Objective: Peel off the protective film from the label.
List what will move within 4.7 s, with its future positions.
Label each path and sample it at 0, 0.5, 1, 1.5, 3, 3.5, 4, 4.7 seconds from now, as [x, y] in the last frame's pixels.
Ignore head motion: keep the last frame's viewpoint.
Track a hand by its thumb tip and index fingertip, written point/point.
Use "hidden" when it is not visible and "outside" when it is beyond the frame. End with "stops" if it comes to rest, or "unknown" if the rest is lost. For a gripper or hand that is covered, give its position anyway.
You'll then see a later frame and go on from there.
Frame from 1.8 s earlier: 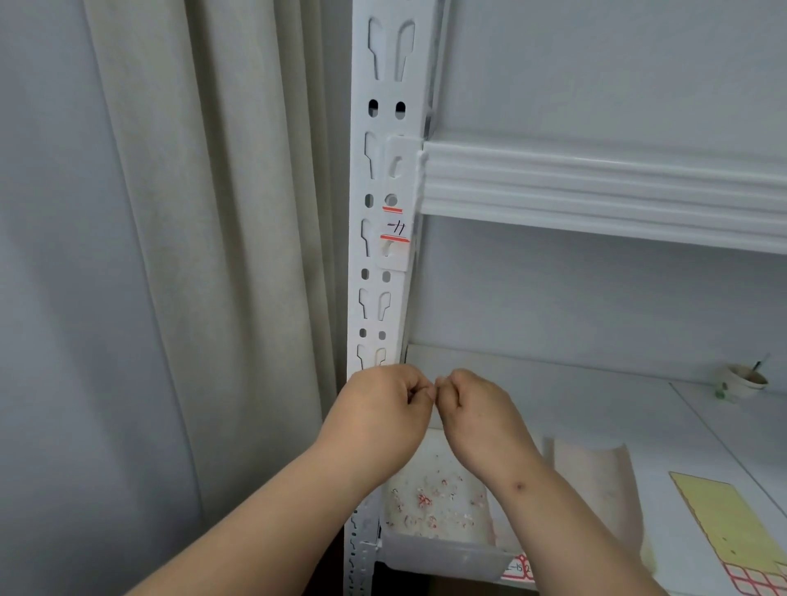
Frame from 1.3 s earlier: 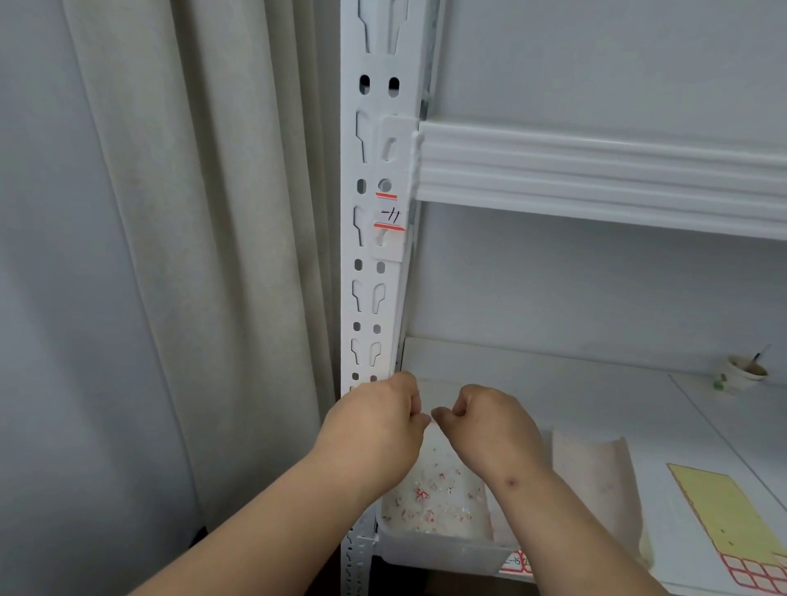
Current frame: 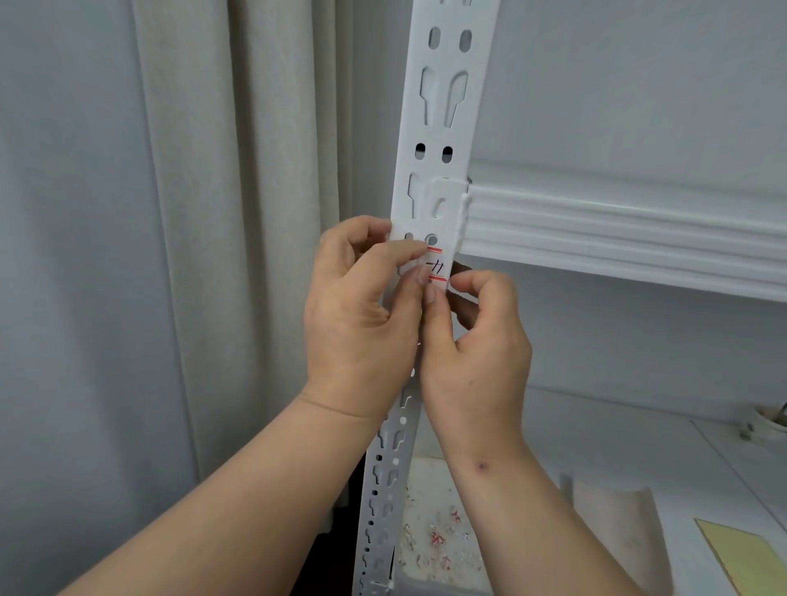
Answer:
left hand: [410, 268]/[413, 249] [412, 269]/[418, 262] [420, 256]/[419, 252] [417, 251]/[418, 253] [408, 238]/[412, 235] [437, 260]/[433, 249] [378, 207]/[381, 225] [406, 277]/[399, 274]
right hand: [432, 283]/[446, 281] [432, 279]/[446, 281] [434, 282]/[446, 285] [435, 286]/[444, 288] [434, 289]/[442, 299] [435, 290]/[441, 297] [432, 291]/[441, 300] [443, 298]/[449, 296]

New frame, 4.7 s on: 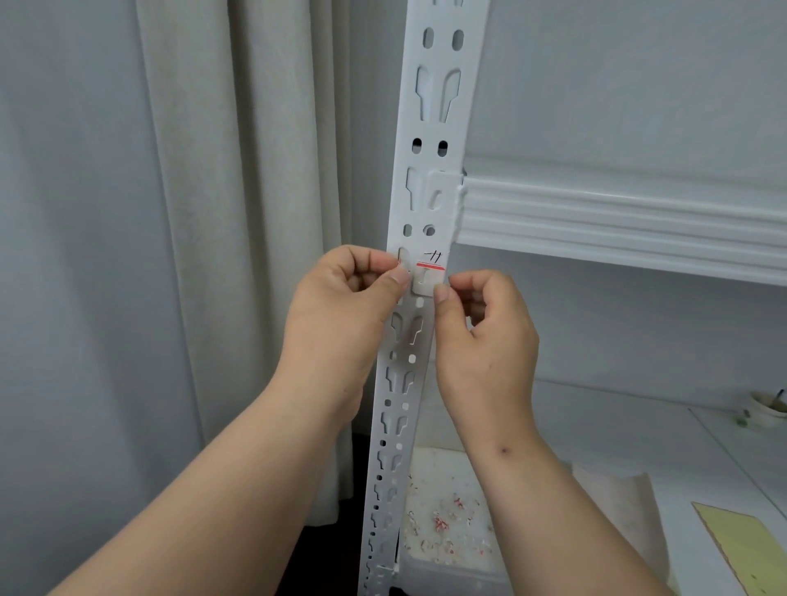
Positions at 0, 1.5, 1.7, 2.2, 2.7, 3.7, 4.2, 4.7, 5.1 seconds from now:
left hand: [405, 266]/[398, 264] [390, 261]/[399, 272] [390, 262]/[399, 272] [391, 262]/[398, 273] [390, 262]/[399, 274] [397, 262]/[404, 278] [400, 264]/[405, 278] [401, 267]/[410, 278] [412, 281]/[419, 291]
right hand: [441, 287]/[447, 284] [441, 258]/[447, 282] [430, 256]/[438, 275] [437, 261]/[443, 285] [431, 245]/[444, 271] [437, 246]/[443, 275] [440, 244]/[446, 285] [446, 259]/[453, 290] [435, 282]/[430, 278]

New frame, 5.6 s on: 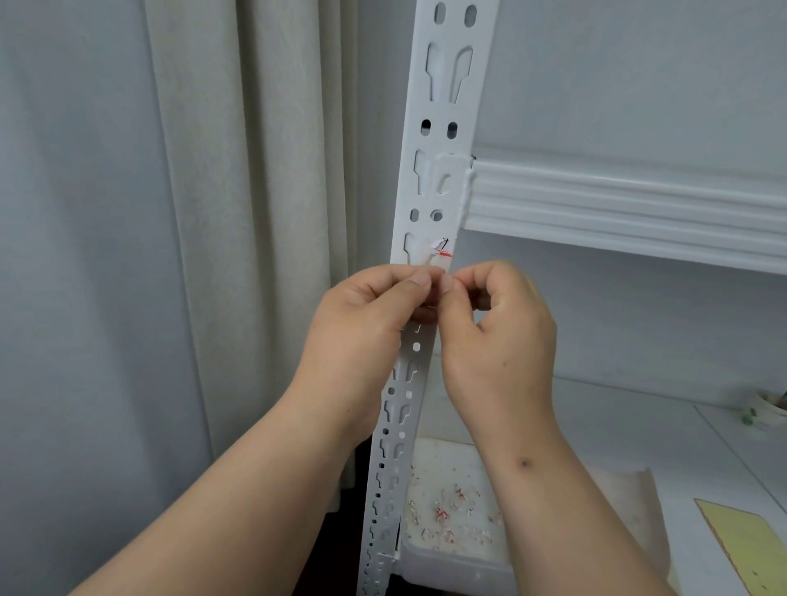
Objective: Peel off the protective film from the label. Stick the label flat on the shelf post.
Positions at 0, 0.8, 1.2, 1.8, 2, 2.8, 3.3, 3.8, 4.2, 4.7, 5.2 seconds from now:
left hand: [423, 281]/[449, 283] [430, 243]/[426, 247] [428, 243]/[426, 246] [404, 209]/[412, 218] [432, 256]/[433, 267] [425, 287]/[443, 298] [452, 304]/[477, 302] [473, 352]/[494, 358] [477, 392]/[484, 416] [472, 405]/[480, 424] [470, 414]/[468, 421]
right hand: [448, 277]/[445, 288] [455, 263]/[461, 266] [451, 260]/[455, 268] [457, 272]/[461, 276] [450, 270]/[456, 276] [439, 286]/[429, 283] [473, 298]/[459, 301] [498, 350]/[495, 335] [483, 389]/[475, 401] [492, 409]/[481, 407] [480, 405]/[478, 402]

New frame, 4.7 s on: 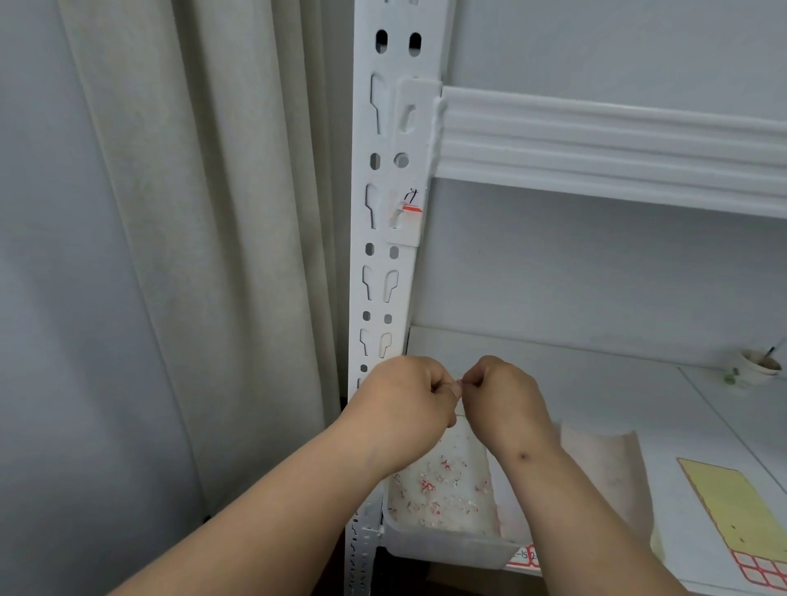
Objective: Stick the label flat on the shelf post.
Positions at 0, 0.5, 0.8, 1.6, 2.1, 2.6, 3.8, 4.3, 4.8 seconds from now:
left hand: [452, 380]/[461, 400] [450, 390]/[447, 398] [455, 323]/[433, 352] [391, 207]/[356, 112] [380, 193]/[367, 111] stops
right hand: [475, 382]/[464, 380] [462, 378]/[461, 375] [462, 272]/[457, 302] [407, 181]/[418, 224] [416, 194]/[419, 242] [418, 183]/[428, 220] [416, 184]/[430, 194] [420, 199]/[390, 215] [420, 196]/[390, 218]

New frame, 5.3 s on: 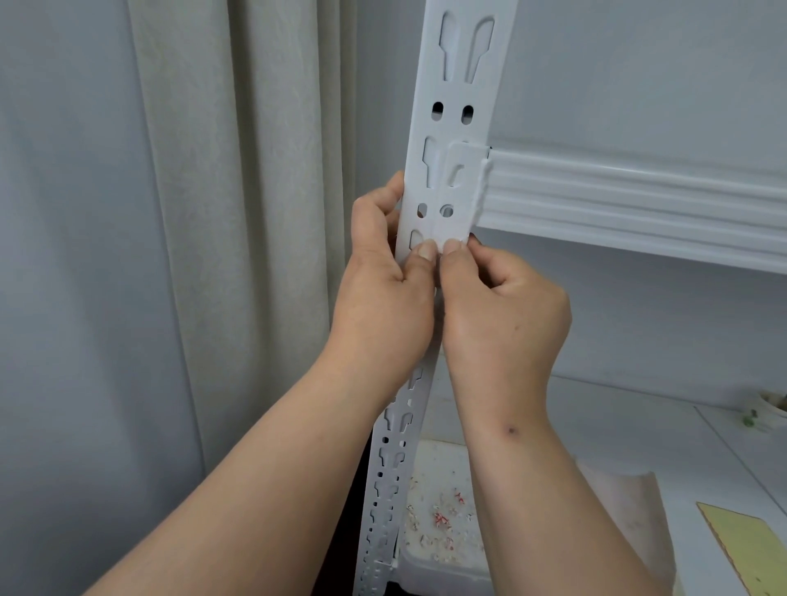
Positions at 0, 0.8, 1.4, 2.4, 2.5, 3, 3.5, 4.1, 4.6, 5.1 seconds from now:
right hand: [458, 238]/[436, 260] [458, 238]/[446, 263] [458, 240]/[446, 284] [465, 240]/[465, 301] [467, 242]/[474, 306] [462, 241]/[447, 285] [462, 244]/[475, 306] [468, 239]/[477, 306] [477, 255]/[464, 304] [460, 235]/[444, 255]

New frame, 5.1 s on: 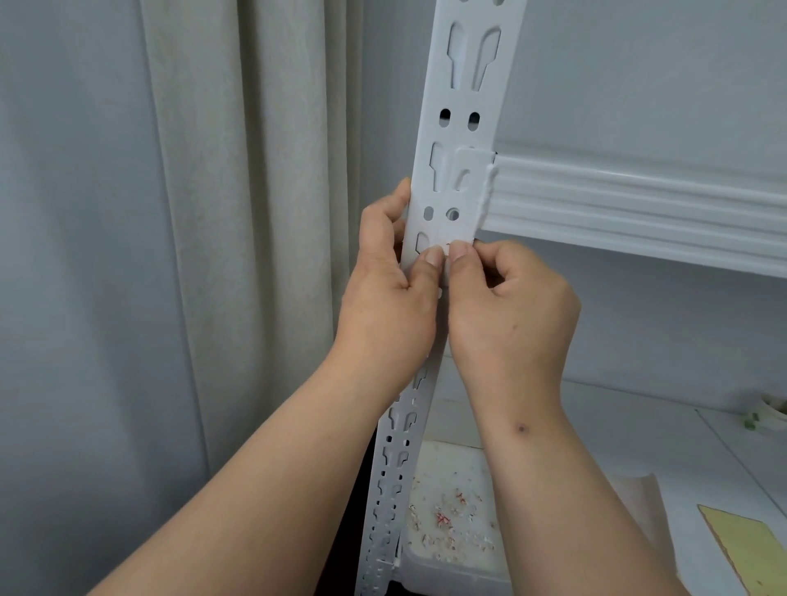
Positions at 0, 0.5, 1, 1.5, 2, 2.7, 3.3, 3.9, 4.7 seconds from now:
left hand: [438, 249]/[422, 178] [439, 249]/[425, 182] [437, 251]/[422, 182] [441, 249]/[424, 179] [439, 252]/[422, 179] [444, 253]/[432, 181] [436, 254]/[424, 185] [435, 255]/[428, 187] [434, 258]/[425, 194]
right hand: [465, 237]/[450, 257] [461, 231]/[464, 242] [458, 231]/[465, 264] [450, 235]/[464, 258] [460, 239]/[458, 256] [459, 233]/[454, 252] [473, 262]/[479, 277] [458, 240]/[466, 248] [461, 248]/[456, 264]

